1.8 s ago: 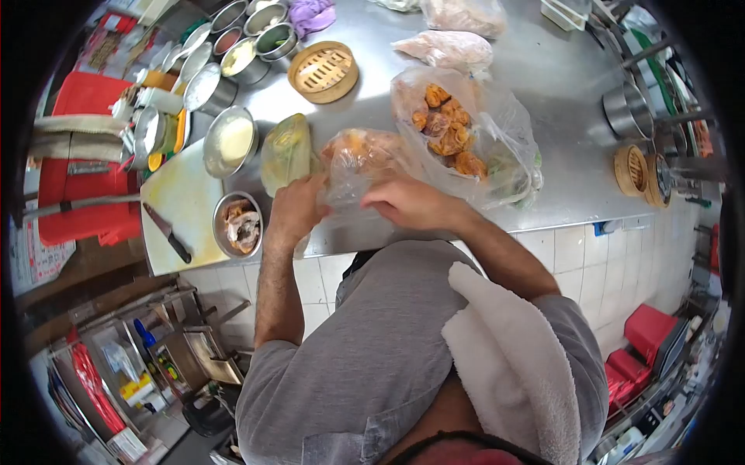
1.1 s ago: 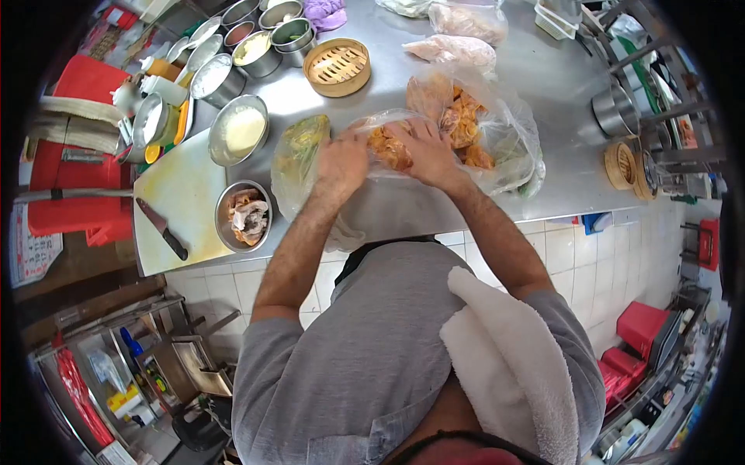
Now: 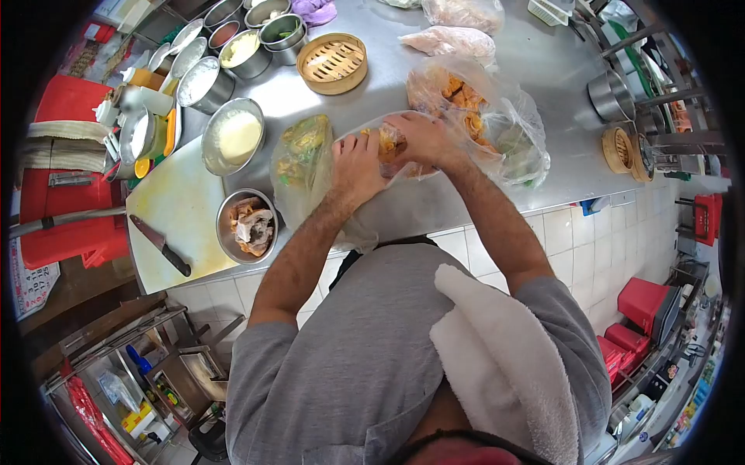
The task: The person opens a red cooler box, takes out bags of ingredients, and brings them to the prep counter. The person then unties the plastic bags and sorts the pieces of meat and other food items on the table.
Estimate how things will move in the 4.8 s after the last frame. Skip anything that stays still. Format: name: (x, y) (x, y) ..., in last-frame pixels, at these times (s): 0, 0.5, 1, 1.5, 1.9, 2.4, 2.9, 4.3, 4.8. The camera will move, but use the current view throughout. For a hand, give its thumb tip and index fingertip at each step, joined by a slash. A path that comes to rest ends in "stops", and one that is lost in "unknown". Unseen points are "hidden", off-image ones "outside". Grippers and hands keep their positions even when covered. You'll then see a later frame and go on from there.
small clear bag of marinated meat: (384, 149) (406, 164) (404, 162) (393, 152) (395, 152) (380, 163) (419, 156) stops
wrapped portion of marinated meat: (393, 139) (422, 124) (451, 169) (461, 178) stops
wrapped portion of marinated meat: hidden hidden hidden hidden hidden hidden (396, 167) (373, 163) (378, 182)
wrapped portion of marinated meat: hidden hidden hidden hidden (371, 169) (419, 140) (416, 162) (445, 151) (468, 169)
left hand: (393, 171)/(376, 132) (387, 184)/(385, 158) (387, 185)/(376, 157) (374, 194)/(375, 152) (372, 194)/(363, 149) (344, 178)/(335, 139) (432, 195)/(408, 131) (390, 177)/(392, 146) (390, 187)/(399, 163)
right hand: (398, 162)/(391, 125) (417, 141)/(418, 121) (444, 183)/(455, 158) (398, 176)/(390, 152) (387, 189)/(372, 145) (425, 167)/(415, 128) (411, 206)/(397, 126) (436, 171)/(438, 121) (462, 186)/(465, 137)

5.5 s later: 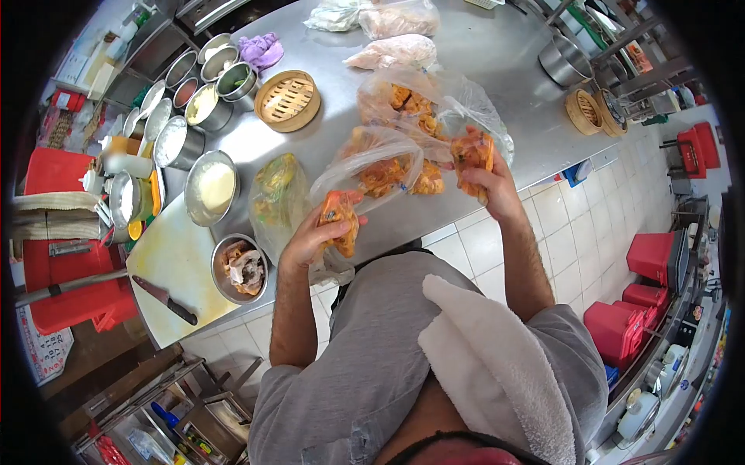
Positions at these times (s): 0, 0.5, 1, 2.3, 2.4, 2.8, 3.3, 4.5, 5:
small clear bag of marinated meat: (375, 166) (375, 166) (375, 166) (375, 166) (375, 166) (375, 166) (375, 166) (359, 156) (358, 156)
wrapped portion of marinated meat: (340, 220) (385, 195) (428, 185) (333, 190) (322, 209) (339, 218) (325, 179) (362, 189) (336, 177)
wrapped portion of marinated meat: (473, 160) (416, 139) (446, 126) (473, 124) (467, 166) (393, 200) (408, 139) (399, 146) (375, 167)
left hand: (348, 223)/(357, 194) (397, 210)/(402, 168) (427, 205)/(429, 175) (350, 196)/(347, 164) (326, 206)/(330, 179) (320, 199)/(338, 192) (304, 163)/(322, 152) (373, 192)/(379, 163) (344, 184)/(348, 158)
right hand: (467, 176)/(464, 131) (426, 148)/(410, 123) (443, 120)/(429, 94) (479, 130)/(445, 99) (470, 176)/(440, 142) (397, 212)/(382, 182) (407, 147)/(399, 116) (398, 159)/(393, 132) (393, 179)/(369, 160)

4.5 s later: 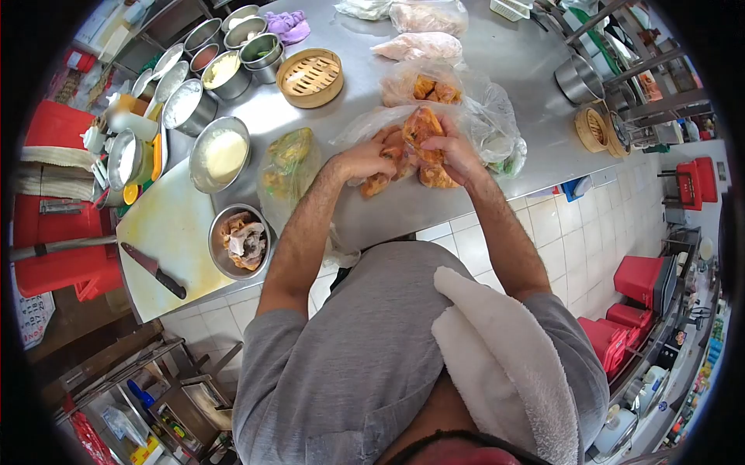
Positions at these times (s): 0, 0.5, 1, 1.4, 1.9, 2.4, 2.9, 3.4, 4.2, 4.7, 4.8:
small clear bag of marinated meat: (384, 137) (382, 137) (389, 131) (392, 134) (389, 142) (378, 139) (380, 131) (387, 135) (375, 118) stops
wrapped portion of marinated meat: (380, 172) (355, 157) (355, 166) (357, 169) (345, 176) (351, 187) stops
wrapped portion of marinated meat: (424, 134) (394, 152) (393, 146) (397, 146) (398, 145) (387, 199) stops
left hand: (392, 175)/(398, 148) (365, 164)/(369, 140) (369, 164)/(394, 131) (367, 162)/(375, 131) (352, 181)/(373, 148) (361, 142)/(348, 131) (380, 146)/(364, 127) (380, 143)/(373, 118) (360, 181)/(353, 151) (451, 132)/(466, 99) (455, 132)/(469, 110)
right hand: (423, 145)/(419, 119) (413, 165)/(390, 144) (407, 160)/(397, 130) (407, 156)/(391, 142) (420, 158)/(394, 131) (381, 183)/(371, 167) (386, 135)/(380, 106) (392, 138)/(375, 114) (438, 165)/(432, 158) (462, 111)/(457, 101) (469, 101)/(463, 77)

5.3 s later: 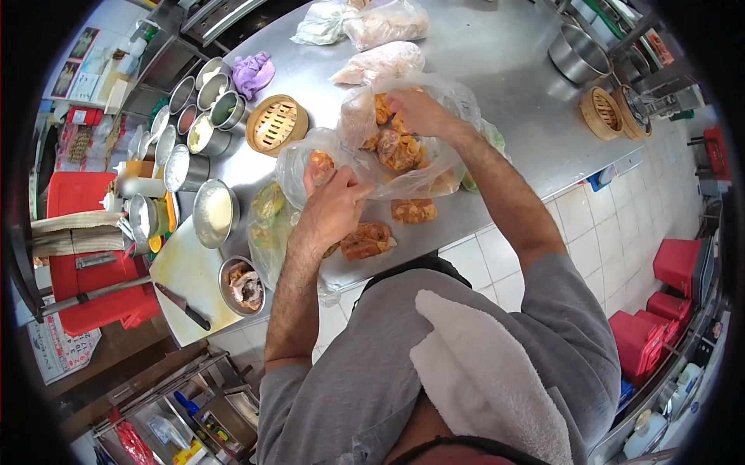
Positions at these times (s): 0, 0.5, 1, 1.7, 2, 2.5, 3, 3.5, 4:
small clear bag of marinated meat: (310, 165) (310, 165) (310, 165) (325, 175) (316, 171) (308, 169) stops
wrapped portion of marinated meat: (413, 209) (413, 209) (413, 209) (406, 201) (410, 193) (414, 186) (417, 215) (383, 199) (379, 204)
wrapped portion of marinated meat: (306, 244) (306, 244) (306, 244) (306, 244) (306, 244) (324, 244) (333, 257) (332, 246) (331, 238)
left hand: (357, 205)/(372, 194) (393, 228)/(406, 213) (307, 205)/(314, 192) (333, 187)/(329, 153) (324, 194)/(317, 152) (329, 248)/(322, 227) (339, 264)/(334, 240) (339, 218)/(327, 198) (383, 126)/(366, 97)
right hand: (405, 112)/(388, 100) (451, 167)/(425, 141) (389, 202)/(382, 185) (401, 223)/(389, 196) (401, 219)/(384, 201) (408, 214)/(400, 184) (405, 225)/(399, 209) (389, 217)/(369, 208) (433, 101)/(422, 86)

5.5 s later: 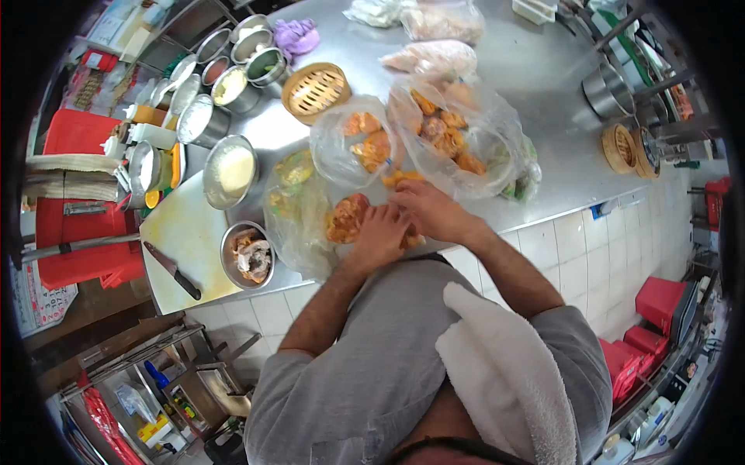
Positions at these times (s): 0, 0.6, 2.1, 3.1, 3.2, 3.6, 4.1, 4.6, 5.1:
small clear bag of marinated meat: (356, 142) (356, 142) (353, 143) (351, 133) (353, 139) (357, 140) (361, 157) (366, 150) (332, 127)
wrapped portion of marinated meat: (347, 217) (347, 217) (369, 131) hidden hidden hidden hidden hidden hidden
left hand: (401, 243)/(408, 216) (397, 257)/(401, 224) (372, 132)/(359, 113) (316, 124)/(315, 127) (320, 126)/(322, 132) (375, 190)/(352, 170) (343, 168)/(338, 158) (379, 162)/(372, 144) (279, 111)/(292, 110)
right hand: (416, 223)/(397, 205) (412, 197)/(394, 167) (395, 140)/(393, 111) (393, 136)/(389, 121) (382, 155)/(371, 131) (391, 158)/(378, 129) (397, 146)/(389, 140) (389, 163)/(380, 145) (493, 164)/(489, 140)

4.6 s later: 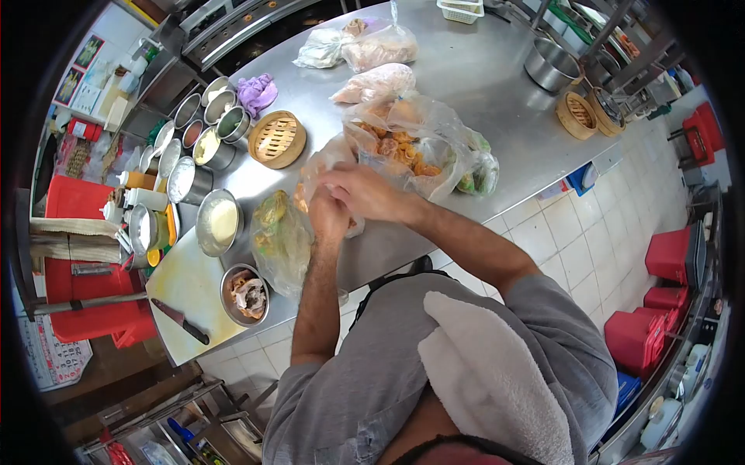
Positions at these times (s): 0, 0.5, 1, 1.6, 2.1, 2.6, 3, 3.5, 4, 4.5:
small clear bag of marinated meat: (327, 180) (289, 165) (193, 381) (196, 431) (140, 383) (91, 327) (102, 292) hidden hidden hidden
plastic bag of yellow-green vegetables: (279, 238) (279, 238) (279, 238) (279, 238) (279, 238) (279, 238) (279, 238) (279, 238) (287, 261) (314, 206)
left hand: (339, 188)/(330, 173) (241, 159)/(251, 157) (150, 401)/(145, 389) (177, 442)/(176, 439) (123, 396)/(122, 394) (75, 321)/(77, 319) (82, 291)/(79, 290) (138, 377)/(132, 375) (250, 336)/(245, 323) (299, 219)/(303, 205)
right hand: (340, 185)/(330, 171) (444, 164)/(434, 143) (313, 251)/(292, 226) (213, 435)/(181, 419) (143, 398)/(126, 388) (136, 337)/(137, 331) (168, 372)/(172, 368) (225, 408)/(232, 406) (269, 404)/(277, 397) (383, 354)/(403, 337)

